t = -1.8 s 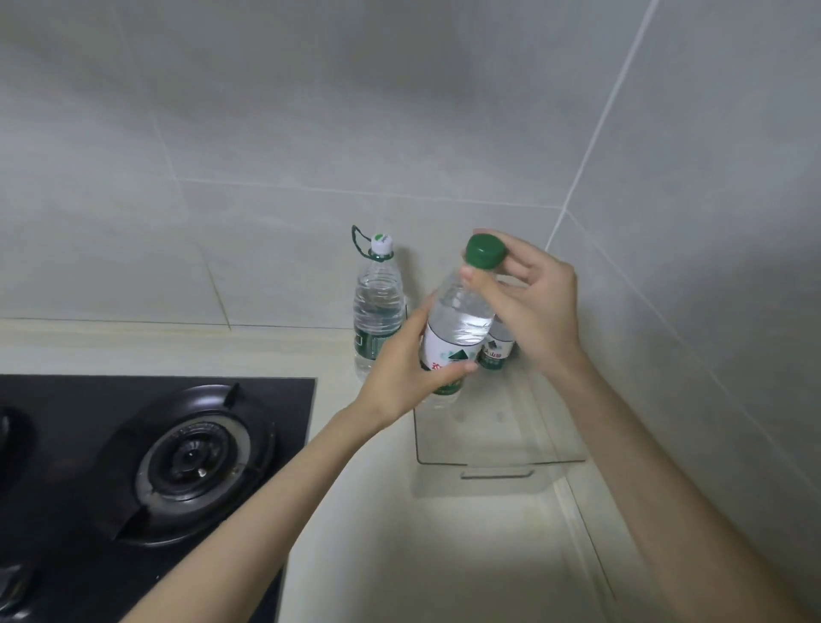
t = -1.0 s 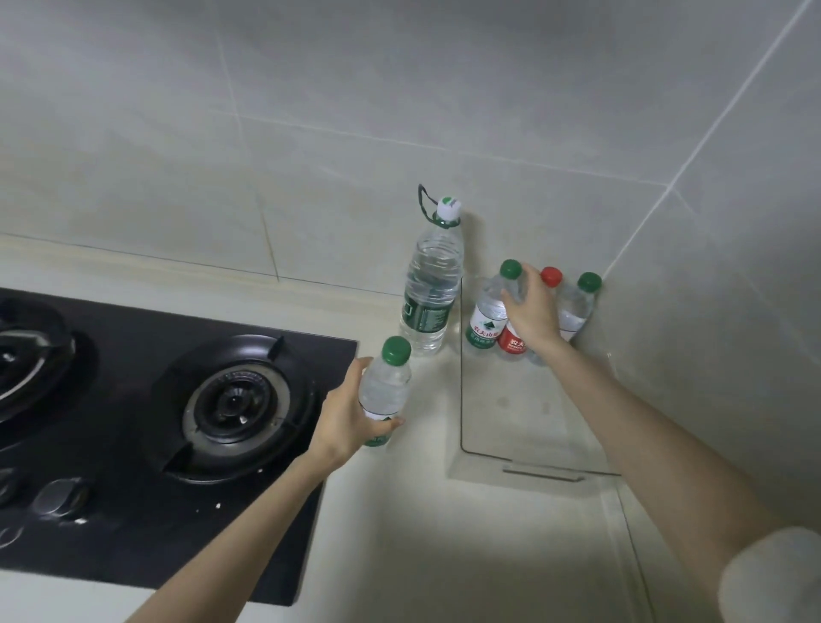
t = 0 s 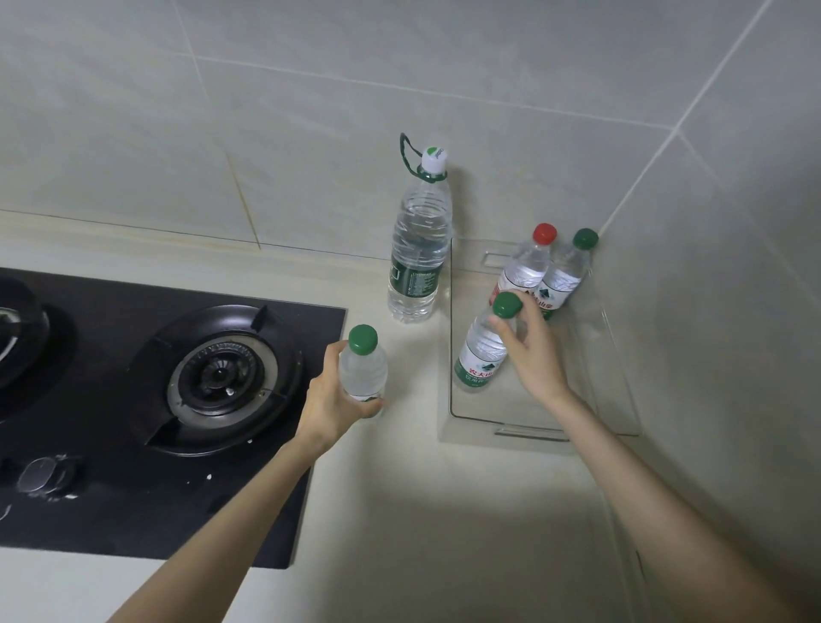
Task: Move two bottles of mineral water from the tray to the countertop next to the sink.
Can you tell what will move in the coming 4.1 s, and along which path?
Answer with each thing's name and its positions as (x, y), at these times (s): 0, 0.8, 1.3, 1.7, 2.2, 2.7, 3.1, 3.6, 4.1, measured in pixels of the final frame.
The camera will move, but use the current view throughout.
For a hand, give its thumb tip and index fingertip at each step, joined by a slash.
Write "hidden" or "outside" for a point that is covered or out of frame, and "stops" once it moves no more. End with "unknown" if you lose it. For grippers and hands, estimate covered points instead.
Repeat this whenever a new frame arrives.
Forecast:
small green-capped water bottle: (363, 371) (364, 363) (348, 339) (229, 397) outside hidden hidden hidden hidden
small green-capped water bottle: (485, 344) (489, 329) (499, 275) (368, 340) outside hidden hidden hidden hidden
left hand: (387, 405)/(353, 348) (389, 387)/(357, 347) (372, 339)/(346, 313) (262, 386)/(230, 351) outside unknown
right hand: (490, 318)/(499, 300) (469, 348)/(500, 305) (481, 284)/(513, 237) (342, 354)/(364, 279) outside unknown

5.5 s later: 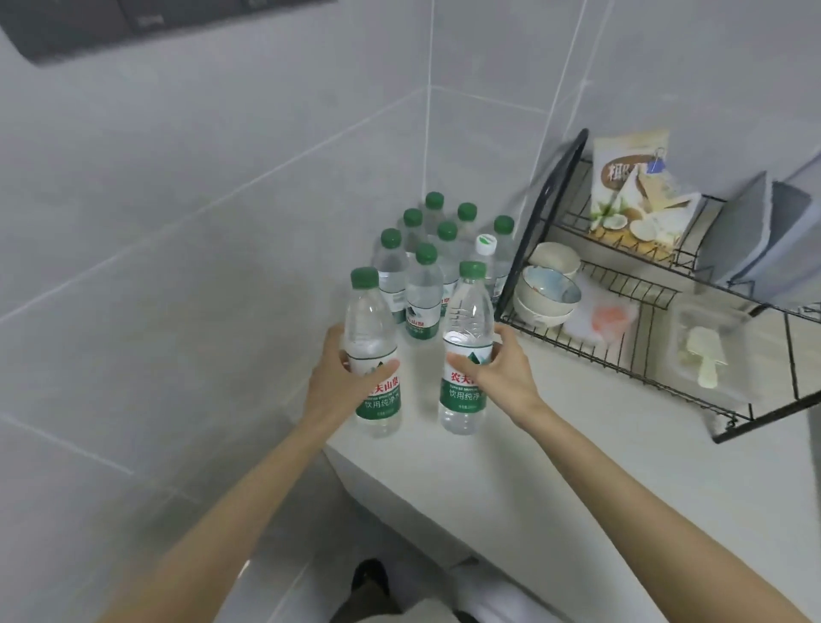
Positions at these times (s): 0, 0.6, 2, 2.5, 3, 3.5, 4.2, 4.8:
small green-capped water bottle: (372, 352) (367, 298) (367, 304) (367, 304) hidden hidden hidden hidden
small green-capped water bottle: (467, 349) (469, 322) (454, 314) (454, 314) (454, 314) hidden hidden hidden
left hand: (397, 363)/(360, 325) (386, 319)/(361, 280) (393, 373)/(396, 362) (517, 449)/(532, 425) outside unknown
right hand: (447, 357)/(476, 331) (440, 324)/(474, 299) (486, 368)/(489, 352) (625, 493)/(631, 470) outside unknown

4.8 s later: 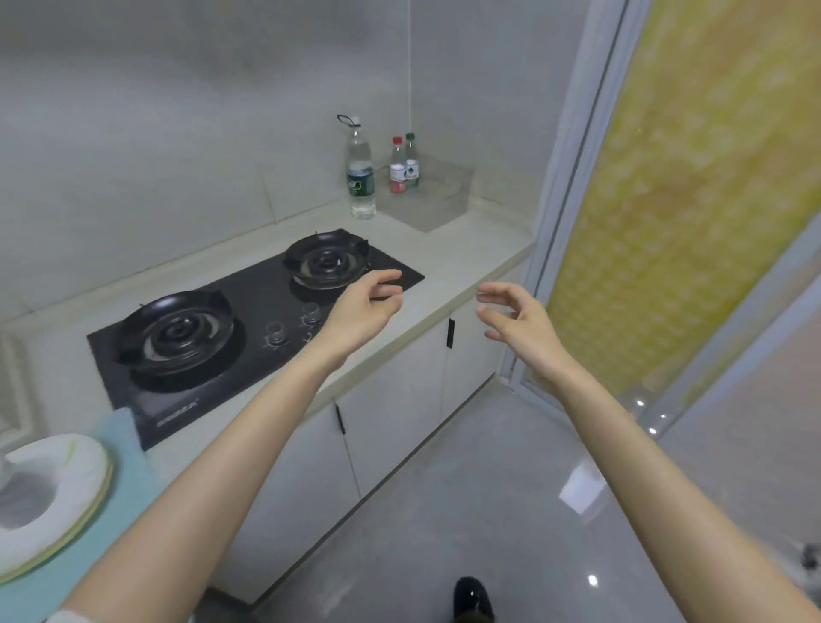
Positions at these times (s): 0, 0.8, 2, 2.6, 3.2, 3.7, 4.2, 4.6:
small red-capped water bottle: (398, 166) (398, 166) (400, 161) (397, 170) (394, 180) (395, 183) (392, 142) (387, 130)
small green-capped water bottle: (412, 161) (412, 161) (411, 159) (410, 163) (410, 173) (411, 176) (420, 140) (409, 127)
left hand: (398, 294)/(402, 270) (437, 166)/(431, 157) (410, 158)/(390, 152) (407, 166)/(392, 160) (408, 181)/(389, 179) (409, 181)/(394, 182) (412, 144)/(400, 144) (404, 130)/(393, 127)
right hand: (479, 308)/(476, 287) (474, 171)/(470, 162) (413, 147)/(412, 139) (405, 150)/(408, 147) (409, 170)/(409, 159) (410, 174)/(412, 169) (421, 138)/(426, 126) (415, 120)/(414, 107)

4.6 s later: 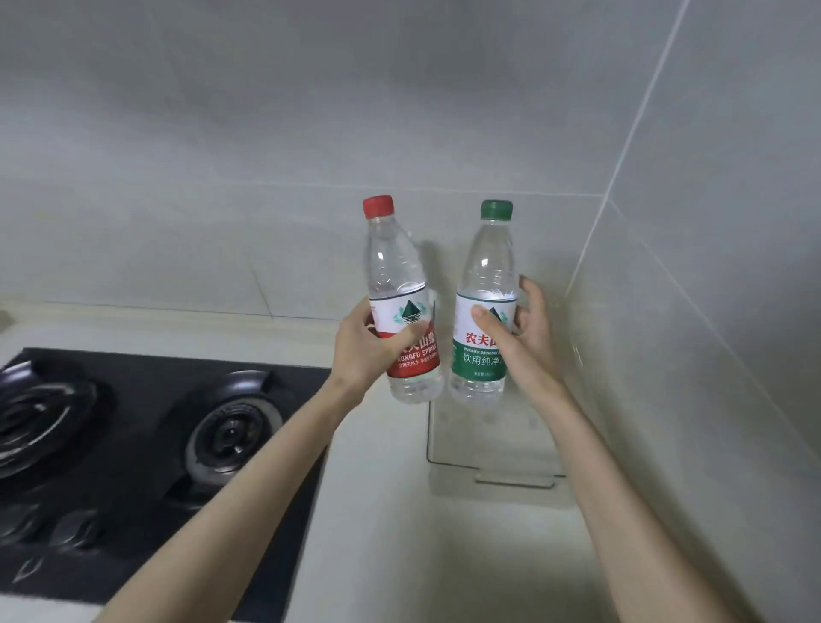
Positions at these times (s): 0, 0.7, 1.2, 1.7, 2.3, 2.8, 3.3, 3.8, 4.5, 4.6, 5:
small red-capped water bottle: (402, 302) outside hidden hidden hidden hidden hidden hidden hidden hidden hidden
small green-capped water bottle: (485, 304) outside hidden hidden hidden hidden hidden hidden hidden hidden hidden
left hand: (424, 326)/(403, 309) outside unknown
right hand: (474, 314)/(504, 278) outside unknown

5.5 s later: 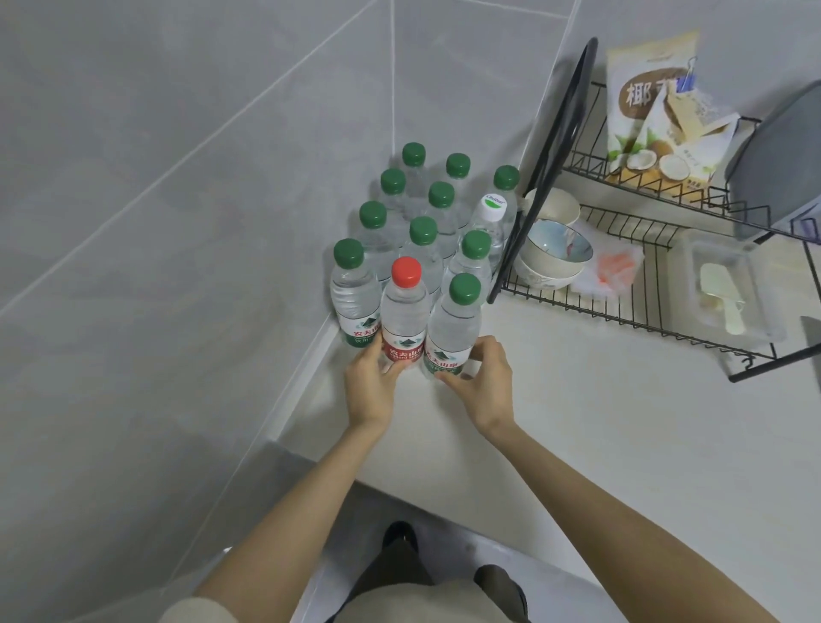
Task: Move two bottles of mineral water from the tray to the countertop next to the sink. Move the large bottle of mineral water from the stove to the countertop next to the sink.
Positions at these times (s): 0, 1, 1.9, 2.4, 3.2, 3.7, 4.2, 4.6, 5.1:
left hand: (409, 361)/(392, 329) (457, 414)/(455, 406) outside unknown
right hand: (437, 371)/(462, 349) (542, 412)/(545, 391) outside unknown

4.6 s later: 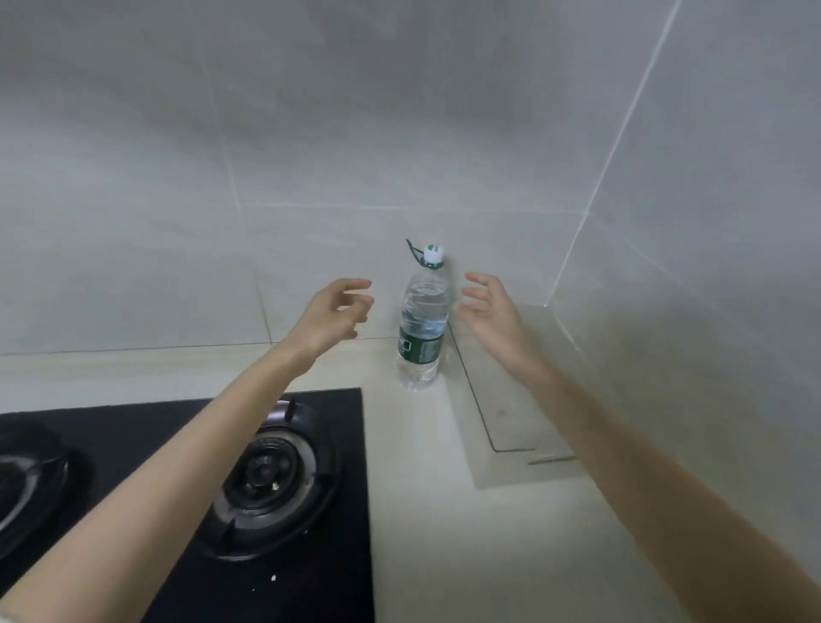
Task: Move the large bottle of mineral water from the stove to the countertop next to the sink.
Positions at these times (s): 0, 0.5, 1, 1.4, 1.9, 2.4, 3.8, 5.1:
large water bottle with white cap and green handle: (423, 320) (421, 321) (421, 333) (403, 329) (307, 441) outside hidden hidden
left hand: (368, 297)/(373, 284) (385, 273)/(383, 260) (379, 321)/(368, 299) (440, 403)/(382, 320) (376, 511)/(307, 441) outside unknown
right hand: (454, 308)/(466, 281) (423, 276)/(428, 242) (422, 282)/(433, 246) (424, 244)/(438, 203) (287, 346)/(279, 291) outside unknown

